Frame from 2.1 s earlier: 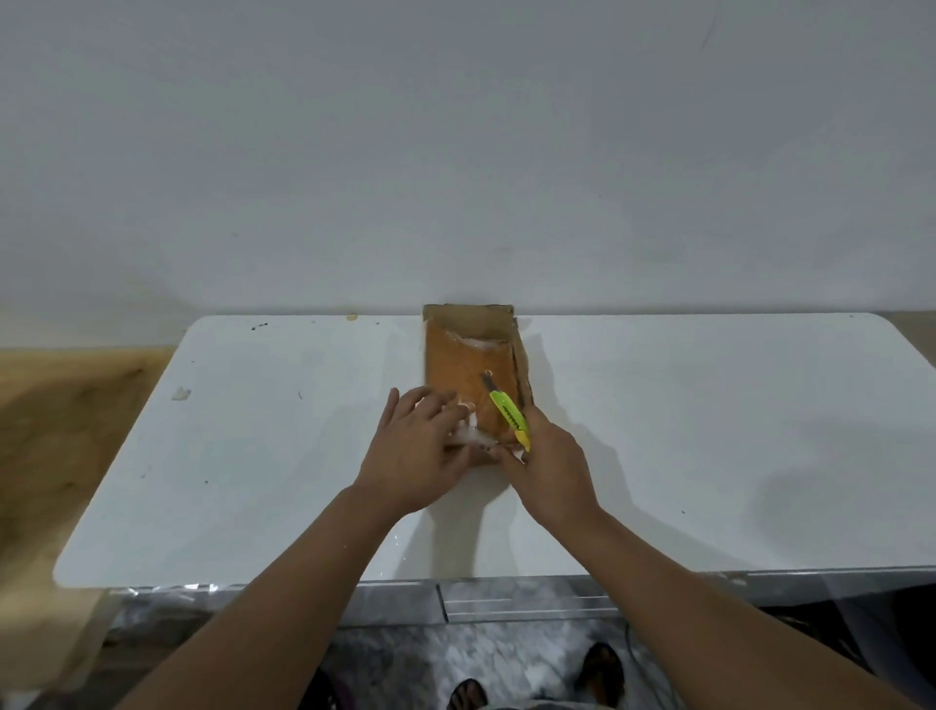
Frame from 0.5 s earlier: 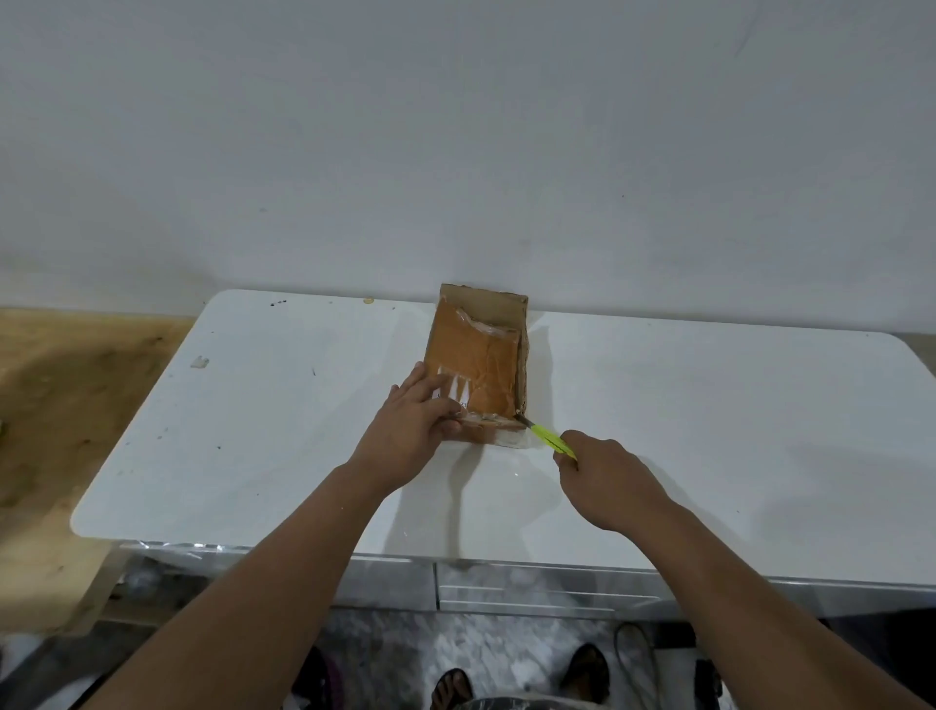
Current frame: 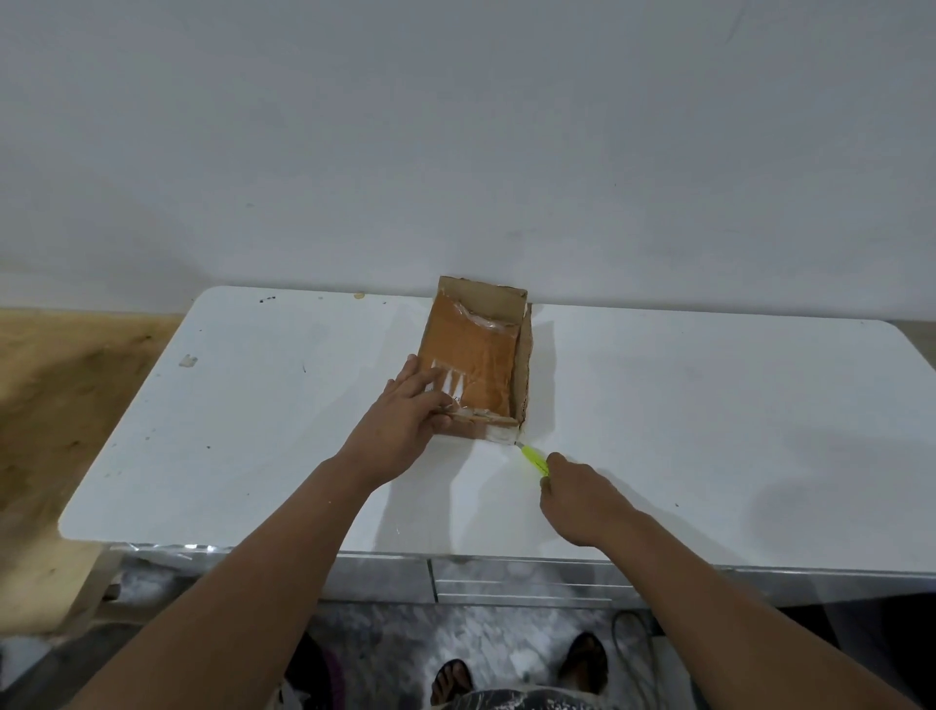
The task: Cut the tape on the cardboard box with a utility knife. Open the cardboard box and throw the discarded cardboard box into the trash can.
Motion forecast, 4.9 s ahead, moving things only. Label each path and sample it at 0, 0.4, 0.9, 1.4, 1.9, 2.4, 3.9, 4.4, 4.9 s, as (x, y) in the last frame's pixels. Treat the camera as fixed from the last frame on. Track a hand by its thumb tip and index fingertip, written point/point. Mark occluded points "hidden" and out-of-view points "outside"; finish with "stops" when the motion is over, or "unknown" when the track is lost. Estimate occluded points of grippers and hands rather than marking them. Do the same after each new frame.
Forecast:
brown cardboard box: (475, 359) (477, 356) (479, 353) (479, 355) (480, 356) (492, 357) (517, 406) (510, 414) (511, 413)
yellow-green utility knife: (538, 463) (592, 434) (635, 410) (639, 435) (648, 449) (644, 388) stops
left hand: (438, 413)/(449, 410) (451, 412)/(450, 378) (512, 420)/(440, 365) (502, 424)/(440, 366) (505, 425)/(443, 366) (522, 417)/(440, 365) (436, 450)/(436, 353) (444, 435)/(429, 354) (427, 396)/(429, 356)
right hand: (547, 479)/(554, 489) (590, 442)/(583, 440) (636, 406)/(616, 404) (632, 440)/(623, 407) (644, 452)/(629, 414) (640, 377)/(648, 366) (573, 474)/(567, 467) (552, 499)/(557, 474) (546, 500)/(549, 458)

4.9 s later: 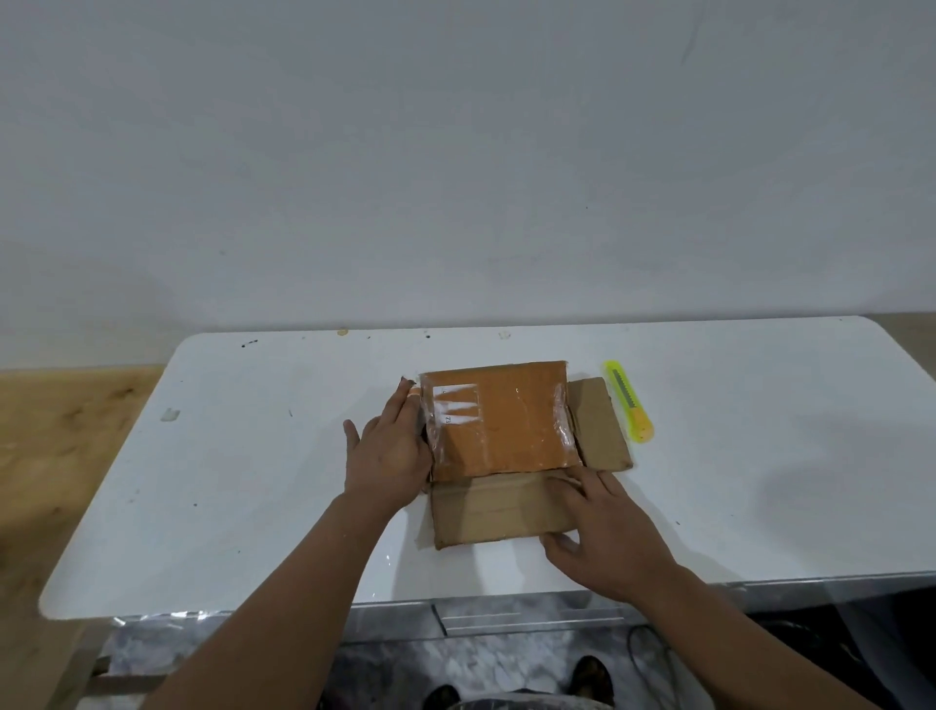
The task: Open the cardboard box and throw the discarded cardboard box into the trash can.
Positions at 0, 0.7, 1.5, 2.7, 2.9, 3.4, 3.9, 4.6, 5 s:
brown cardboard box: (503, 444) (504, 445) (503, 447) (493, 432) (493, 429) (493, 424) (491, 412) stops
left hand: (416, 432)/(416, 391) (380, 414)/(388, 411) (406, 429)/(410, 413) (470, 398)/(457, 362) (476, 395)/(459, 359) (476, 391)/(461, 355) (474, 391)/(460, 359) (513, 393)/(479, 354) (516, 398)/(503, 358)
right hand: (546, 532)/(545, 487) (547, 535)/(544, 467) (525, 442)/(536, 421) (499, 415)/(507, 367) (498, 413)/(506, 368) (508, 399)/(513, 362) (543, 440)/(557, 400) (535, 431)/(555, 393) (536, 433)/(558, 397)

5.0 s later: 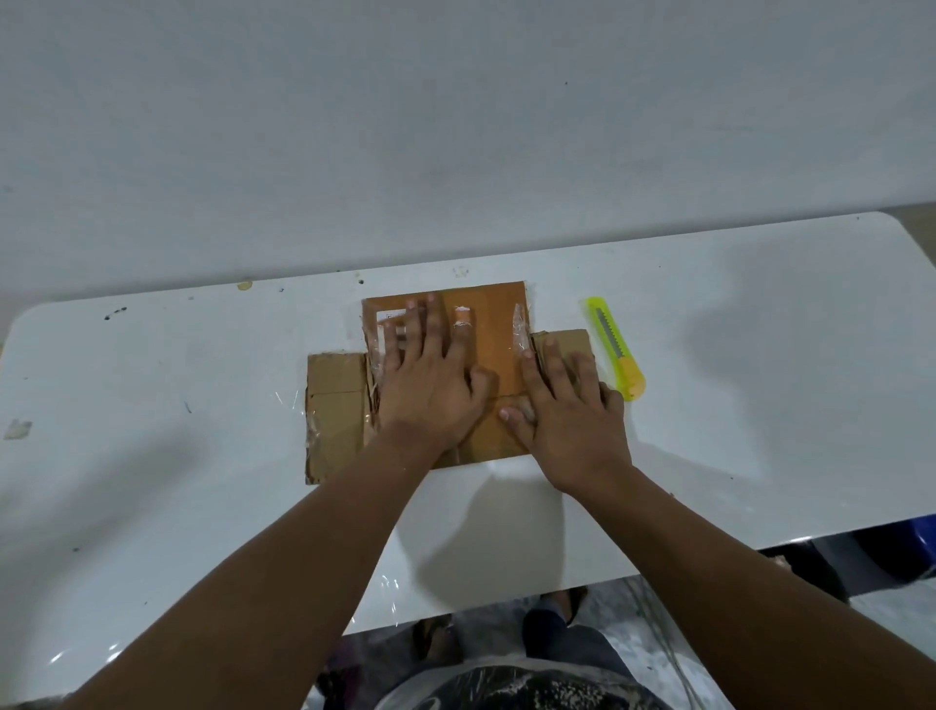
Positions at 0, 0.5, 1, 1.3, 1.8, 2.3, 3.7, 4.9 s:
brown cardboard box: (456, 378) (457, 379) (449, 379) (447, 379) (442, 381) (448, 378) (728, 442) outside
left hand: (479, 362)/(459, 308) (477, 358)/(459, 310) (477, 359)/(460, 309) (474, 356)/(460, 318) (345, 397)/(284, 374) (370, 377)/(367, 387) (675, 416)/(627, 386) (935, 659)/(914, 633)
right hand: (507, 405)/(530, 354) (583, 409)/(603, 363) (521, 424)/(498, 381) (518, 425)/(498, 376) (513, 422)/(493, 379) (513, 417)/(492, 378) (758, 516)/(832, 480) outside

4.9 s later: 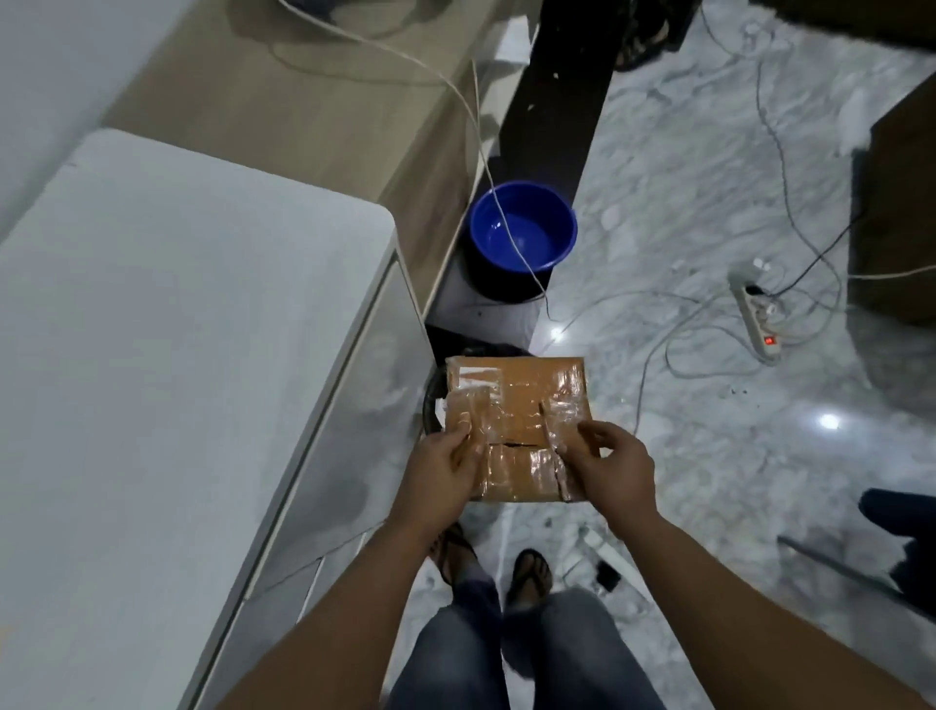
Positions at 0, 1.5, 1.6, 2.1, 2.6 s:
brown cardboard box: (516, 427) (488, 418) stops
left hand: (480, 438)/(473, 421) (464, 436)/(462, 428) (466, 436)/(461, 425) (459, 432)/(461, 429) (470, 416)/(468, 419)
right hand: (559, 441)/(577, 421) (519, 428)/(520, 418) (519, 424)/(520, 419) (512, 417)/(510, 416) (515, 416)/(515, 399)

